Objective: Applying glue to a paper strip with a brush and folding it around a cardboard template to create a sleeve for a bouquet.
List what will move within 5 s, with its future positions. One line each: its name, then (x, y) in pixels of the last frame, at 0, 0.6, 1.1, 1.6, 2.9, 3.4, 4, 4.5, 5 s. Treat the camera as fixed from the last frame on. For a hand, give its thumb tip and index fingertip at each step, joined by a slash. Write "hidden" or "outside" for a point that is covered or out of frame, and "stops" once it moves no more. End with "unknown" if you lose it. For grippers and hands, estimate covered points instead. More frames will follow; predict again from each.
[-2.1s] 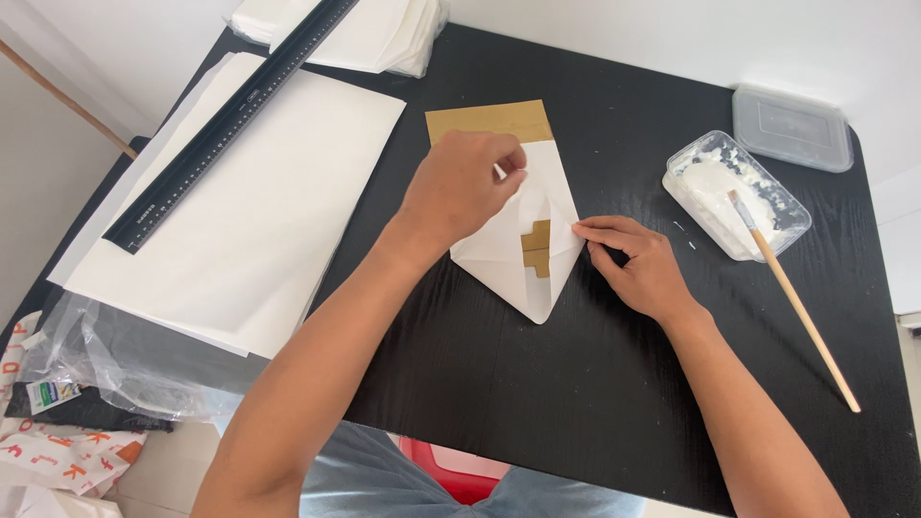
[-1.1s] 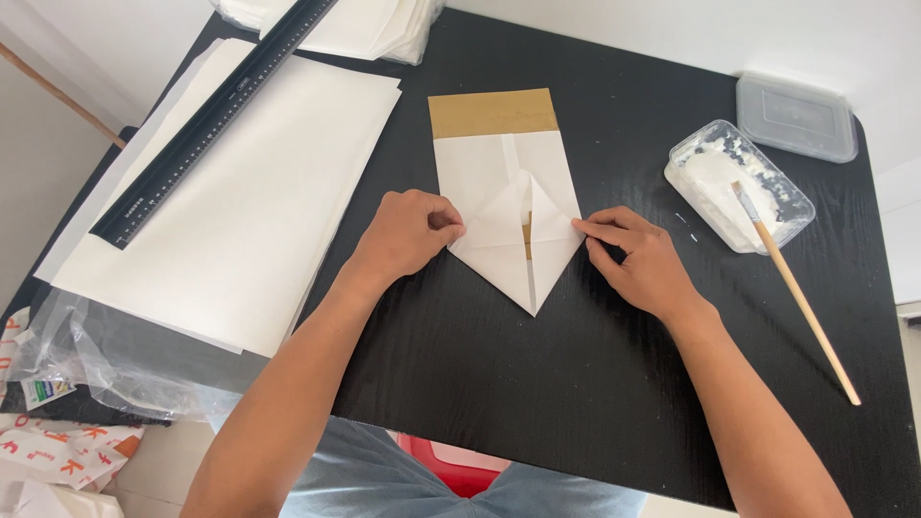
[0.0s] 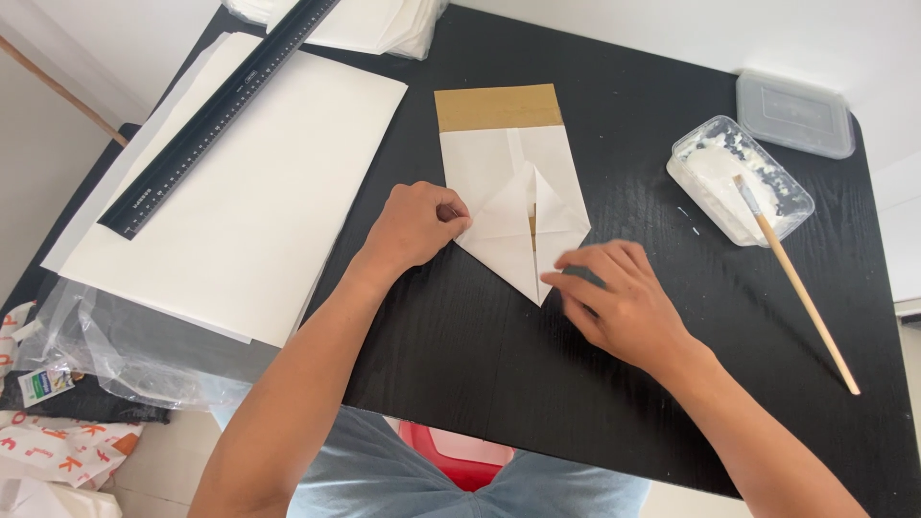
right hand: (566, 286)/(551, 284) (493, 298)/(499, 265) (495, 303)/(496, 272) (494, 302)/(500, 271) (522, 341)/(532, 302) (549, 324)/(545, 295) (594, 291)/(570, 274) (574, 322)/(549, 310) (574, 310)/(551, 310)

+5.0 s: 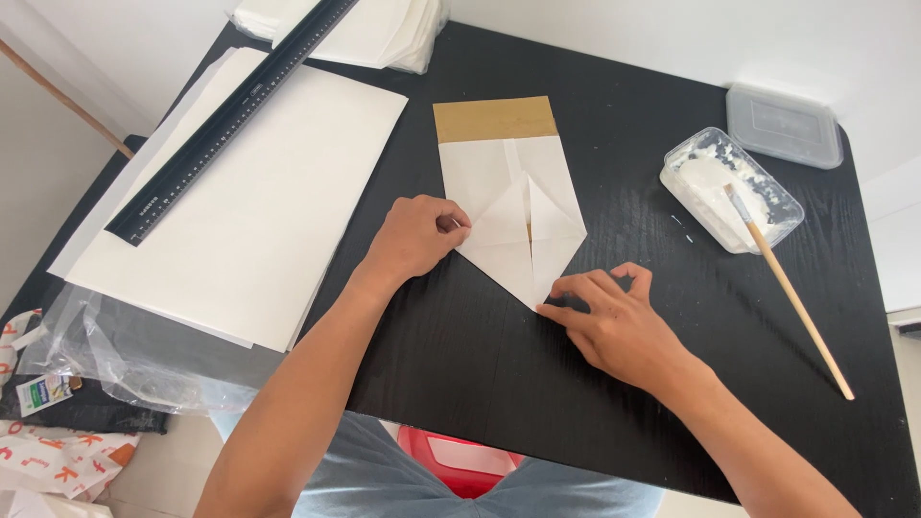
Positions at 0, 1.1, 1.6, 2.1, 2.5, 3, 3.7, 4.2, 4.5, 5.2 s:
left hand: (462, 233)/(467, 227) (461, 233)/(465, 227) (464, 234)/(467, 227) (462, 243)/(468, 239) (461, 244)/(469, 239) (459, 244)/(468, 243) (462, 243)/(472, 247) stops
right hand: (571, 315)/(548, 315) (567, 321)/(545, 326) (602, 249)/(575, 232) (601, 259)/(577, 252) (595, 256)/(578, 247) (577, 261)/(561, 250) (519, 262)/(523, 245) (509, 273)/(506, 259) (499, 288)/(486, 259) (508, 276)/(501, 240)

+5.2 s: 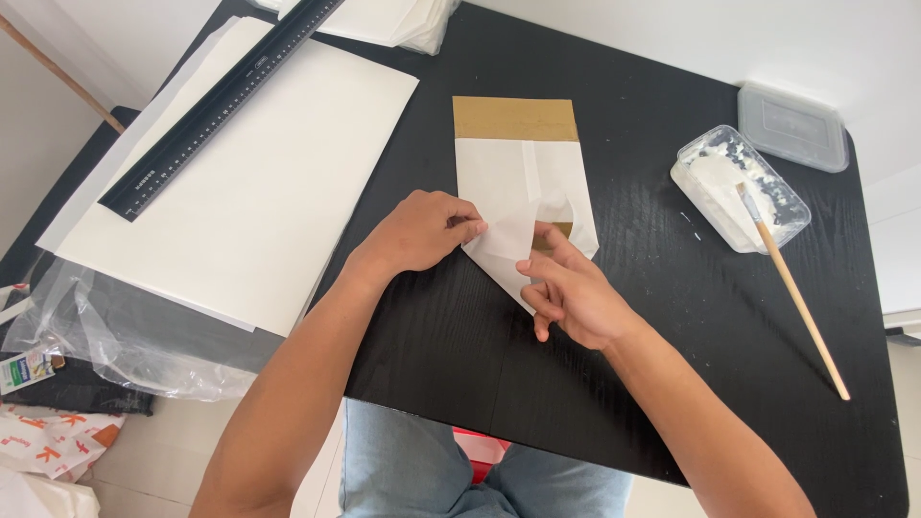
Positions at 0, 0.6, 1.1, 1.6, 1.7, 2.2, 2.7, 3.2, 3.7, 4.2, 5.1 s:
right hand: (521, 266)/(513, 229) (570, 269)/(573, 206) (522, 261)/(513, 233) (578, 279)/(603, 194) (637, 238)/(649, 188) (617, 264)/(588, 249) (596, 258)/(580, 239) (556, 262)/(547, 248) (539, 280)/(535, 255) (551, 294)/(541, 257) (534, 284)/(536, 250)

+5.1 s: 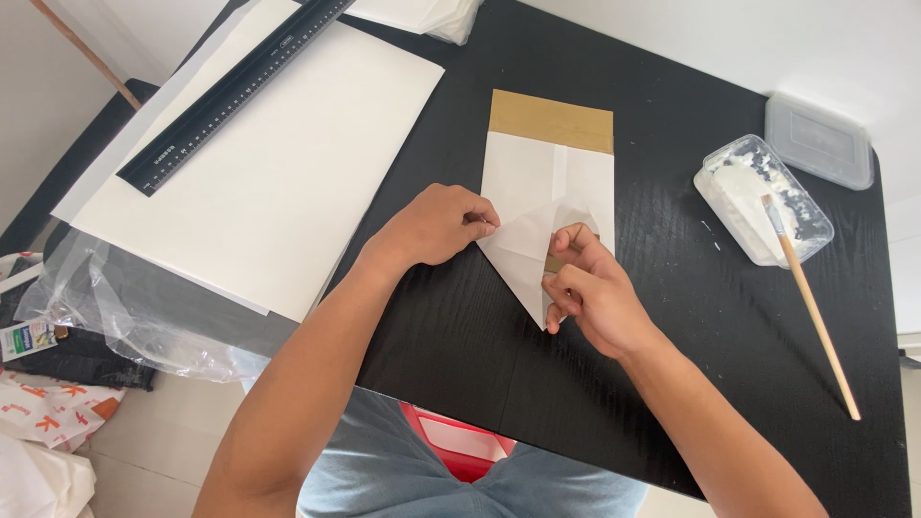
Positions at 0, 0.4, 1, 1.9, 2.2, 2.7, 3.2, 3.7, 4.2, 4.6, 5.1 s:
white paper sleeve on brown cardboard template: (548, 203) (548, 203) (550, 202) (550, 211) (547, 210) (548, 206) (538, 215) (537, 218) stops
left hand: (490, 225)/(499, 232) (488, 227)/(496, 231) (484, 227)/(489, 226) (484, 233)/(489, 231) (484, 232)/(489, 230) (484, 232)/(489, 230) (476, 244)/(480, 246) (471, 247)/(478, 245) (586, 239)/(588, 237) (579, 250)/(581, 246) (568, 245)/(577, 238)
right hand: (554, 285)/(558, 251) (620, 286)/(628, 246) (630, 272)/(604, 249) (502, 232)/(504, 231) (505, 227)/(510, 224) (543, 200)/(542, 198) (595, 194)/(591, 197) (597, 269)/(593, 264) stops

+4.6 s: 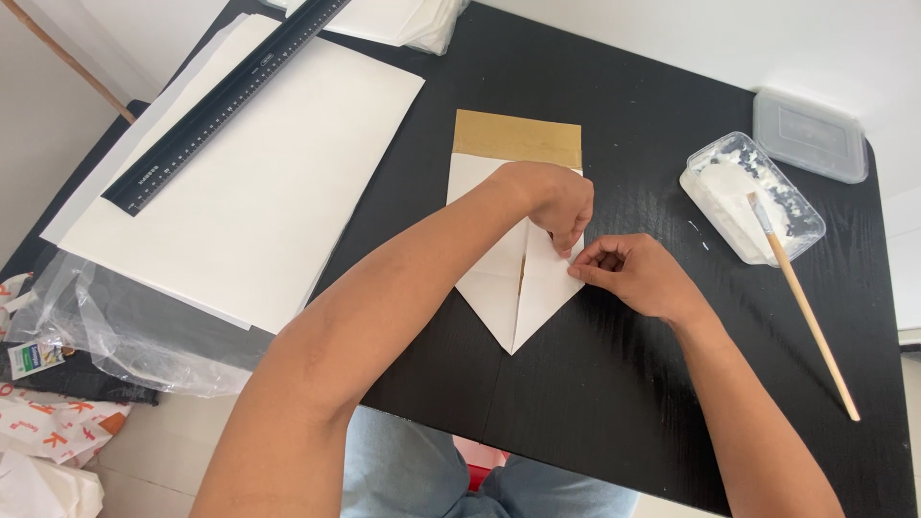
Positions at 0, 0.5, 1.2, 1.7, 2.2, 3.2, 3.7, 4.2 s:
left hand: (560, 252)/(563, 248) (549, 247)/(558, 240) (534, 210)/(542, 205) (541, 215)/(544, 211) (541, 230)/(551, 219) (528, 203)/(539, 210) (564, 194)/(569, 200) (553, 245)/(566, 244)

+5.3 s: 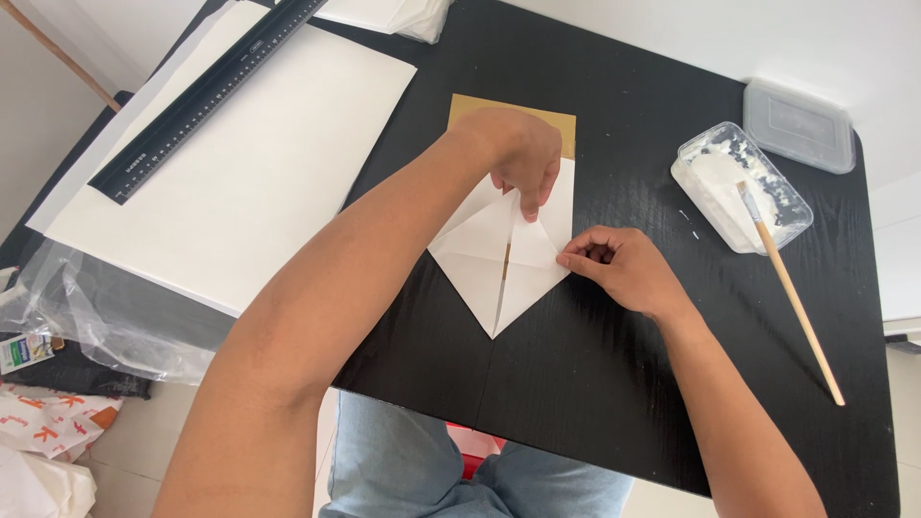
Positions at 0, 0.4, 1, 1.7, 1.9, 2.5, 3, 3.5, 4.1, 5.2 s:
left hand: (524, 215)/(536, 206) (523, 205)/(538, 199) (532, 202)/(531, 192) (349, 35)/(348, 50) (293, 114)/(299, 133) (449, 232)/(456, 221) (451, 250)/(447, 251) (475, 325)/(485, 321) (453, 248)/(465, 236) (454, 231)/(464, 228)
right hand: (562, 262)/(563, 258) (563, 264)/(563, 260) (561, 259)/(561, 263) (560, 260)/(562, 267) (561, 260)/(562, 266) (560, 256)/(559, 248) (562, 245)/(555, 240) (561, 246)/(557, 241) (563, 250)/(558, 244) (533, 334)/(512, 331)

